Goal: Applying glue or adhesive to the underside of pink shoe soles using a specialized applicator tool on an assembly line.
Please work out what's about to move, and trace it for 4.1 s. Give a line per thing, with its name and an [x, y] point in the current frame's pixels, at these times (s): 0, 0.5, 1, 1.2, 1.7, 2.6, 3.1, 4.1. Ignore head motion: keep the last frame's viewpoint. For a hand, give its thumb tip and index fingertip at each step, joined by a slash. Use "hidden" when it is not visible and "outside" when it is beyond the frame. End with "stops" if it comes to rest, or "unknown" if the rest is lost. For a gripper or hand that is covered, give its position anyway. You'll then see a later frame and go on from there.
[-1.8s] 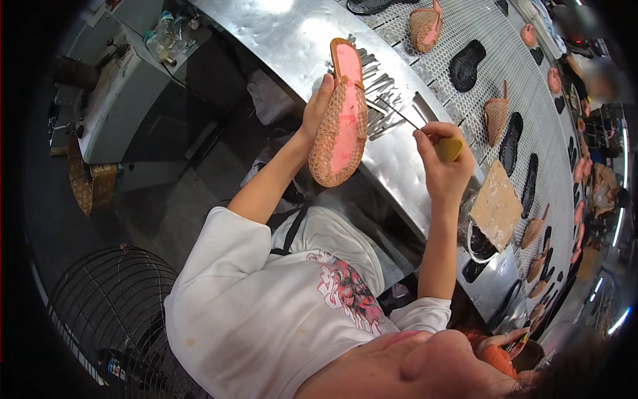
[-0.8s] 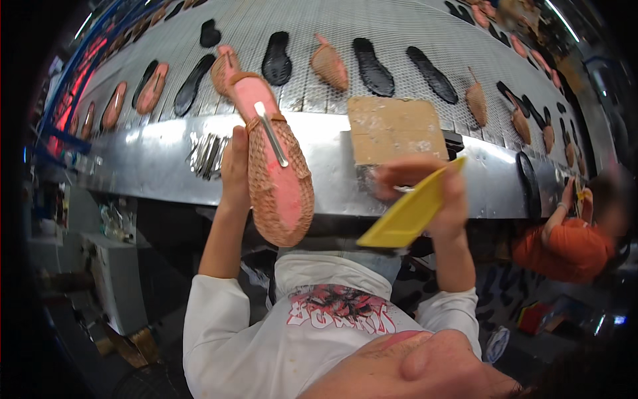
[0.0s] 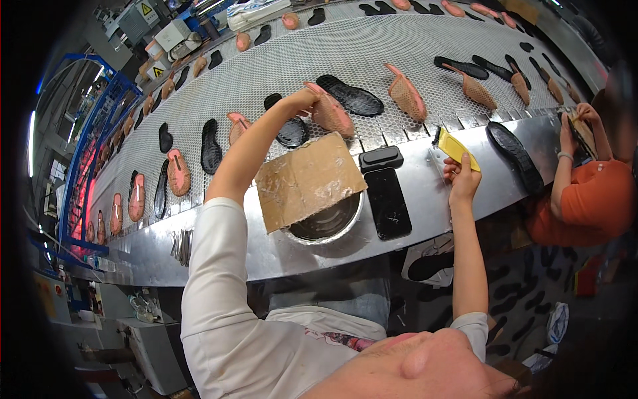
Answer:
yellow glue brush: [456, 149] [456, 149] [457, 143] [466, 148] [324, 178] [373, 184] [356, 203] [364, 194]
woven shoe with pink sole: [329, 112] [314, 112] stops
woven shoe with pink sole: [407, 96] [407, 96] [376, 67] [335, 122] [322, 299] [262, 267] [268, 262] [275, 261]
left hand: [315, 95]/[314, 102] [387, 81]/[375, 86] [369, 50]/[369, 54] [307, 86]/[316, 95] [294, 281]/[309, 287] [233, 250]/[268, 246] [235, 245]/[267, 244] [243, 247]/[274, 241]
right hand: [464, 151]/[453, 150] [464, 153]/[452, 151] [461, 149]/[453, 146] [464, 155]/[455, 147] [364, 200]/[325, 189] [377, 192]/[374, 186] [357, 203]/[361, 201] [362, 193]/[369, 195]

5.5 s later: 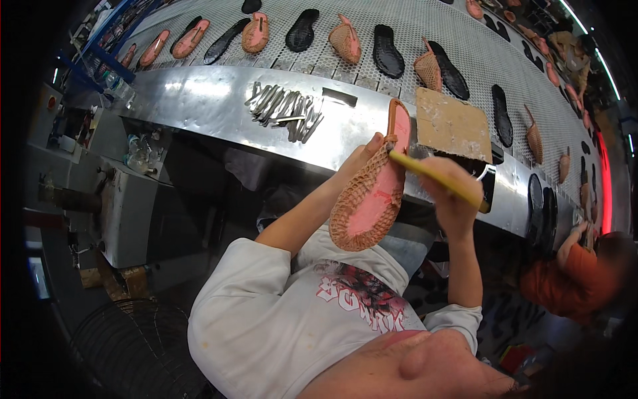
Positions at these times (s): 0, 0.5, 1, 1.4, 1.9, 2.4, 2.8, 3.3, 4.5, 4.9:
yellow glue brush: [437, 179] [421, 197] [412, 231] [410, 207] [445, 170] [393, 226] [361, 126] [335, 99] [381, 139] [382, 154]
woven shoe with pink sole: [375, 185] [377, 176] [372, 161] [379, 159] [377, 170] [356, 171] [277, 144] [280, 145] [286, 147] [330, 160]
metal shank strip: hidden hidden hidden hidden hidden hidden hidden [330, 140] [354, 155] [347, 126]
left hand: [372, 131]/[397, 157] [382, 121]/[395, 154] [371, 108]/[388, 136] [372, 106]/[394, 133] [374, 116]/[400, 138] [350, 132]/[380, 148] [247, 120]/[274, 116] [248, 122]/[275, 117] [259, 118]/[288, 117] [298, 126]/[343, 132]
right hand: [422, 183]/[424, 176] [399, 211]/[397, 195] [394, 236]/[392, 222] [401, 215]/[398, 207] [427, 187]/[426, 178] [389, 217]/[388, 207] [360, 127]/[350, 120] [332, 119]/[338, 113] [364, 149]/[366, 140] [356, 140]/[360, 137]

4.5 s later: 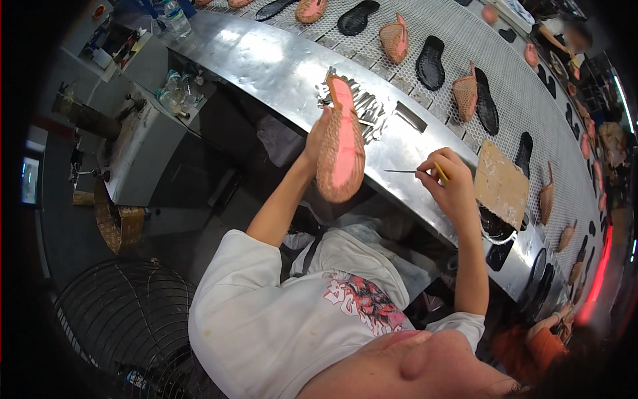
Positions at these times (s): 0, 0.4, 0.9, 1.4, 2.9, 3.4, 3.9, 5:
yellow glue brush: [441, 173] [447, 193] [473, 222] [544, 247] [534, 246] [542, 249] stops
woven shoe with pink sole: [341, 143] [388, 175] [385, 179] [485, 96] [440, 61] stops
metal shank strip: [402, 172] [415, 148] [404, 168] [505, 83] [477, 79] stops
left hand: [326, 105]/[354, 115] [375, 135]/[408, 152] [392, 143]/[410, 159] [496, 67]/[499, 78] [461, 119]/[459, 125] [456, 130]/[451, 136] [459, 124]/[453, 130] [449, 122]/[452, 125]
right hand: [422, 175]/[427, 169] [428, 170]/[433, 170] [466, 216]/[448, 201] [546, 254]/[542, 242] [537, 249]/[533, 244] [540, 260]/[536, 251] stops

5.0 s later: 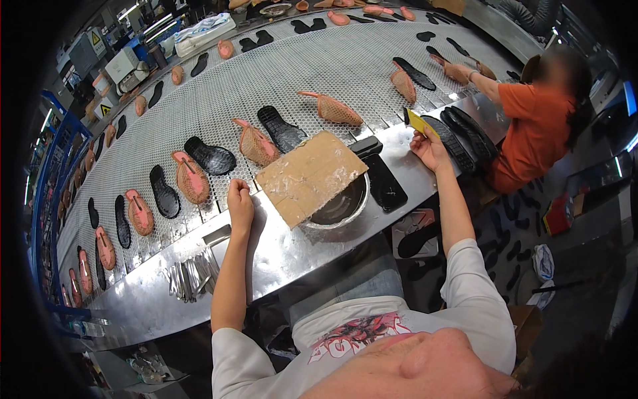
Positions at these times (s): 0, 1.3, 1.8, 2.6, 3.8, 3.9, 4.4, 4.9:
yellow glue brush: [419, 123] [422, 123] [423, 124] [416, 121] [368, 168] [377, 160] [354, 191] [353, 185]
woven shoe with pink sole: [336, 110] [336, 110] [336, 110] [297, 63] [312, 298] [274, 292] [264, 278] [265, 276]
left hand: [243, 190]/[245, 189] [240, 185]/[245, 186] [229, 168]/[232, 172] [282, 60]/[282, 60] [266, 277]/[308, 254] [240, 269]/[274, 251] [234, 260]/[260, 251] [232, 261]/[258, 249]
right hand: [426, 127]/[417, 127] [428, 126]/[419, 126] [428, 126]/[422, 127] [420, 127]/[412, 125] [379, 159]/[368, 157] [385, 160]/[379, 153] [358, 194]/[352, 187] [354, 189]/[349, 181]

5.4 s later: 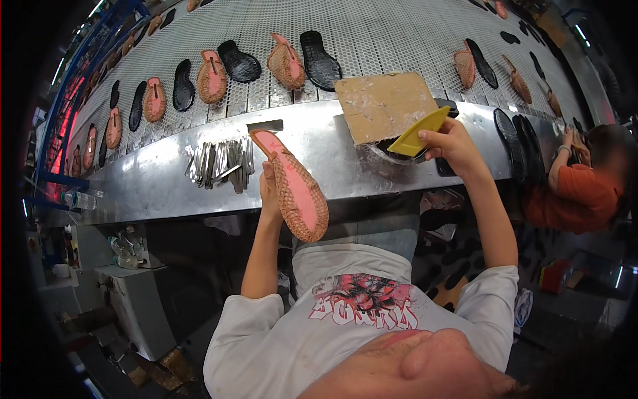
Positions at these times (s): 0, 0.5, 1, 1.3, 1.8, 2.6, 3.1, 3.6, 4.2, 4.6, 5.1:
yellow glue brush: [419, 134] [402, 166] [388, 178] [386, 186] [363, 239] [391, 177] [385, 194] [319, 201] [240, 151] [251, 173] [284, 215]
woven shoe with pink sole: [295, 188] [332, 200] [333, 203] [333, 197] [323, 182] [327, 187] [324, 202] [242, 212] [213, 207] [230, 205] [261, 197]
metal shank strip: hidden hidden hidden hidden hidden hidden hidden hidden [239, 162] [235, 155] [260, 165]
left hand: [263, 161]/[296, 166] [305, 148]/[339, 154] [315, 145]/[347, 157] [321, 139]/[350, 160] [310, 132]/[336, 148] [298, 133]/[335, 143] [308, 153]/[340, 158] [214, 186]/[238, 176] [186, 195]/[205, 180] [199, 193]/[232, 174] [227, 179]/[262, 156]
right hand: [422, 131]/[418, 125] [406, 166]/[402, 149] [378, 190]/[371, 177] [376, 196]/[366, 186] [360, 239]/[351, 226] [380, 192]/[374, 184] [374, 195]/[370, 184] [308, 203]/[296, 196] [246, 162]/[245, 154] [250, 177]/[233, 165] [298, 208]/[262, 182]

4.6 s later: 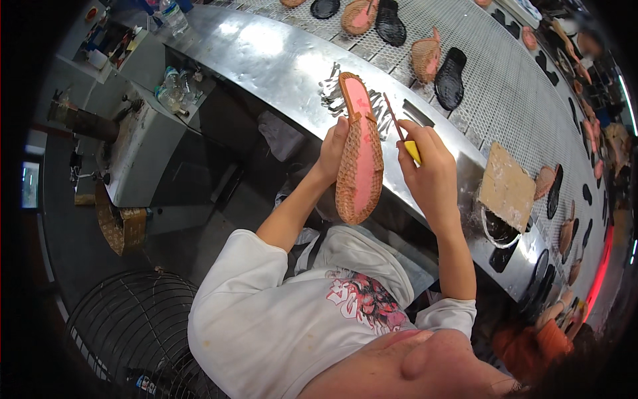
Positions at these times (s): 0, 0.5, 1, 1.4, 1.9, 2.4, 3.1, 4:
yellow glue brush: [412, 151] [409, 207] [539, 265] [537, 259] [534, 254] [536, 252] [523, 241] [509, 237]
woven shoe with pink sole: [360, 152] [402, 174] [482, 125] [487, 105] [476, 105] stops
woven shoe with pink sole: [544, 182] [544, 182] [544, 182] [544, 182] [544, 182] [584, 157] [451, 292] [431, 204]
metal shank strip: [394, 117] [409, 146] [490, 103] [499, 113] [508, 123] [515, 131] hidden hidden
left hand: [337, 115]/[372, 126] [390, 135]/[416, 142] [480, 69]/[484, 87] [491, 79]/[483, 82] [539, 144]/[533, 138] [566, 115]/[561, 116] [454, 265]/[451, 273] [434, 165]/[436, 180]
right hand: [405, 151]/[406, 131] [420, 209]/[421, 169] [567, 257]/[547, 237] [539, 262]/[537, 253] [537, 259]/[533, 251] [537, 254]/[534, 246] [523, 254]/[516, 231] [505, 240]/[510, 229]

